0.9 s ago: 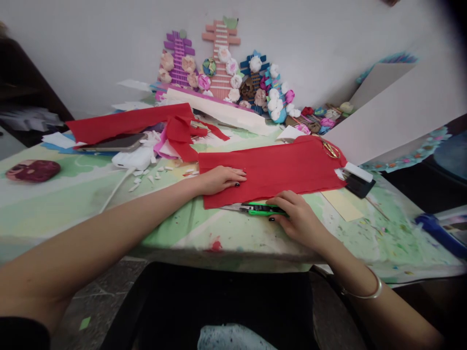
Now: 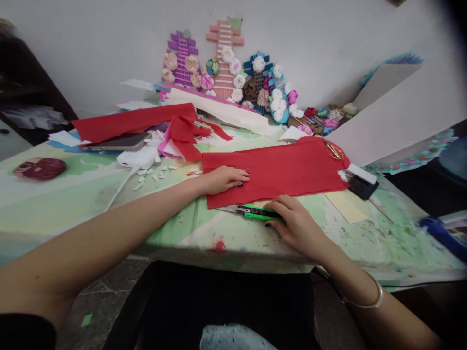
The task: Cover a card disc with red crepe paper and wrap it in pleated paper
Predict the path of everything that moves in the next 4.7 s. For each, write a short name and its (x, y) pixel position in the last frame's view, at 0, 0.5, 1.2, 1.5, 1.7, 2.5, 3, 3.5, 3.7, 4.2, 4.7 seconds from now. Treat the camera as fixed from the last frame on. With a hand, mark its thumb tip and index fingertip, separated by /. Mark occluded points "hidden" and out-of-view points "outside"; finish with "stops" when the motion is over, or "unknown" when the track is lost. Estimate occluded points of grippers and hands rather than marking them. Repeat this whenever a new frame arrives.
green utility knife: (255, 213) (258, 219) (249, 217) (252, 230) (287, 229) (374, 231) (385, 229) stops
wide red crepe paper sheet: (273, 172) (273, 172) (273, 172) (273, 172) (273, 172) (264, 175) (269, 174) (291, 190) (303, 187) (307, 176) (298, 171)
red crepe paper strip: hidden hidden hidden hidden hidden hidden hidden (252, 154) (247, 177) (244, 153) hidden
left hand: (240, 183)/(251, 183) (241, 183)/(251, 184) (241, 183)/(251, 184) (240, 183)/(251, 183) (239, 180)/(249, 178) (250, 157)/(246, 153) (265, 146)/(257, 150) (298, 180)/(301, 185) (263, 165)/(261, 161) (258, 142)/(258, 145) unknown
right hand: (270, 217)/(264, 212) (275, 226)/(269, 220) (266, 223)/(260, 219) (277, 233)/(268, 230) (306, 236)/(298, 230) (409, 241)/(393, 234) (368, 202)/(360, 192) (314, 160)/(311, 164) (336, 159)/(333, 149) (345, 152)/(353, 145) (331, 154)/(344, 154)

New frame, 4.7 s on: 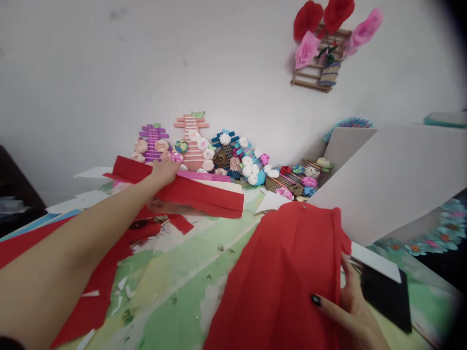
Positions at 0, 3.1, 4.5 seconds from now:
wide red crepe paper sheet: (281, 282) (218, 317) outside
red covered card disc with white handle: (308, 231) (308, 231) (233, 259)
gold scissors: hidden (422, 289) (435, 309)
right hand: (316, 284)/(336, 254) (399, 280)/(397, 271) (299, 321)/(277, 294)

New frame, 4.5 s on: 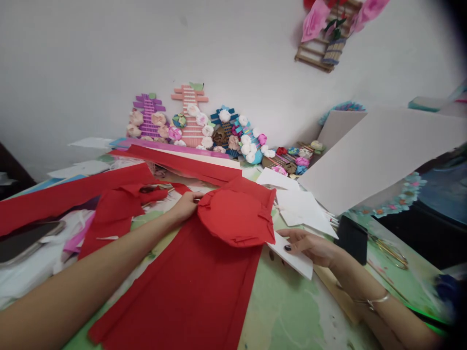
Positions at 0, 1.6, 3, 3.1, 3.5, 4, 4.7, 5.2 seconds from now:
red covered card disc with white handle: (236, 217) (222, 235) (232, 237) (231, 237) (230, 237) (230, 237) (229, 239) (228, 242)
right hand: (288, 253)/(271, 241) (276, 258)/(264, 231) (282, 261)/(274, 241) (282, 261)/(273, 241) (282, 244)/(275, 236) (272, 224)/(275, 233) (274, 225)/(274, 228) (275, 226)/(274, 229)

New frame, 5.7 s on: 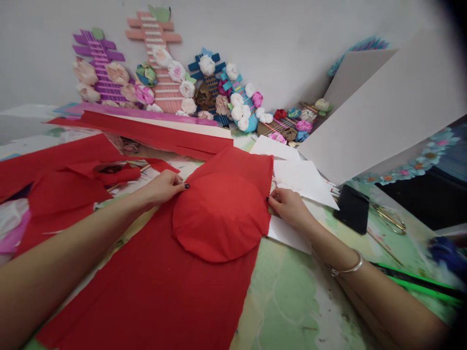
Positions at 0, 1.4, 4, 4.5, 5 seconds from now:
left hand: (191, 188)/(177, 193) outside/(266, 293) unknown
right hand: (272, 200)/(270, 204) (274, 240)/(268, 216) (221, 338)/(211, 323) unknown

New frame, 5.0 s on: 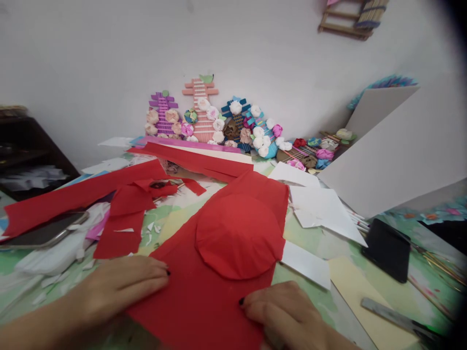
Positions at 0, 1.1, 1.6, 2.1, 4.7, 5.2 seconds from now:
wide red crepe paper sheet: (212, 278) (237, 234) (236, 235) (236, 235) (239, 239) (227, 245)
blue hot glue gun: hidden hidden hidden hidden (465, 233) (255, 260)
left hand: (136, 296)/(164, 284) (202, 205)/(203, 210) (189, 220)/(187, 230) (190, 222)/(180, 229) (228, 240)/(235, 233) unknown
right hand: (261, 322)/(250, 316) (268, 240)/(281, 255) (269, 240)/(278, 255) (270, 247)/(285, 260) (425, 262)/(393, 256) (253, 281)/(247, 276)

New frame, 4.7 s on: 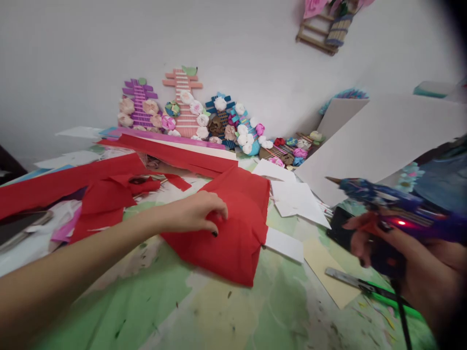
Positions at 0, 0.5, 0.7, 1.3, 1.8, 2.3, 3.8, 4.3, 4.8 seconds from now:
wide red crepe paper sheet: (226, 228) (215, 235) (209, 237) (190, 247) (190, 272) (188, 273) hidden hidden (190, 274)
blue hot glue gun: (390, 209) (240, 245) (236, 241) (249, 226) (220, 255) (219, 245) (272, 270) (288, 272) (215, 242)
right hand: (366, 231)/(346, 230) (240, 263)/(235, 259) (232, 256)/(226, 253) (240, 238)/(238, 235) (216, 266)/(224, 271) (214, 256)/(221, 260) (269, 286)/(265, 275) (282, 291)/(279, 270) (215, 259)/(219, 262)

